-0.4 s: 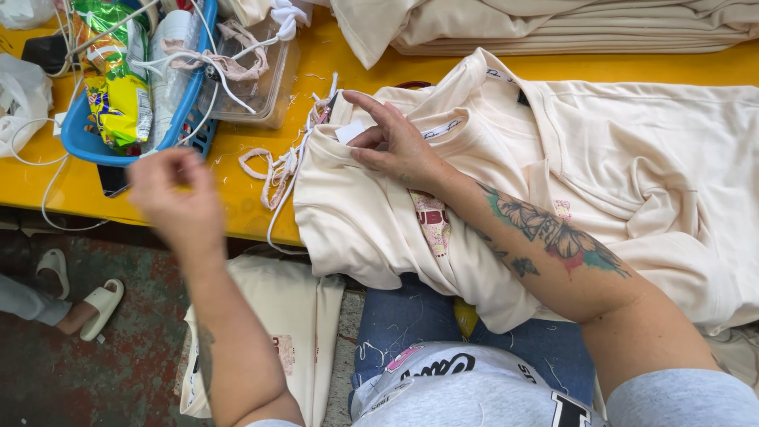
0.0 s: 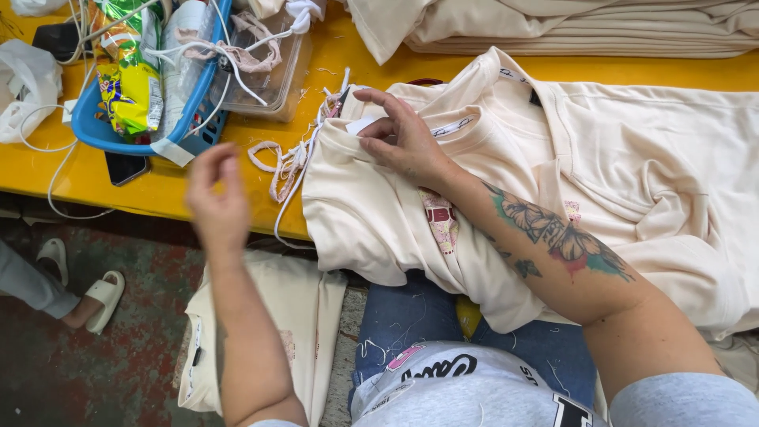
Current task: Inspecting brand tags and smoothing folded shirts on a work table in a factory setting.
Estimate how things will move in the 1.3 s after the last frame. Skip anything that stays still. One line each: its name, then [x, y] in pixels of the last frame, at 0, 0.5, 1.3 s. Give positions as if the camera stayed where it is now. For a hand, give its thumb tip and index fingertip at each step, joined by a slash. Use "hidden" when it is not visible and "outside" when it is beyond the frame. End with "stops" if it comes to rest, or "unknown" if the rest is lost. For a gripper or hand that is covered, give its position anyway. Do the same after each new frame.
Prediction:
left hand: [230, 163]/[230, 147] [343, 132]/[345, 131] [350, 135]/[349, 140]

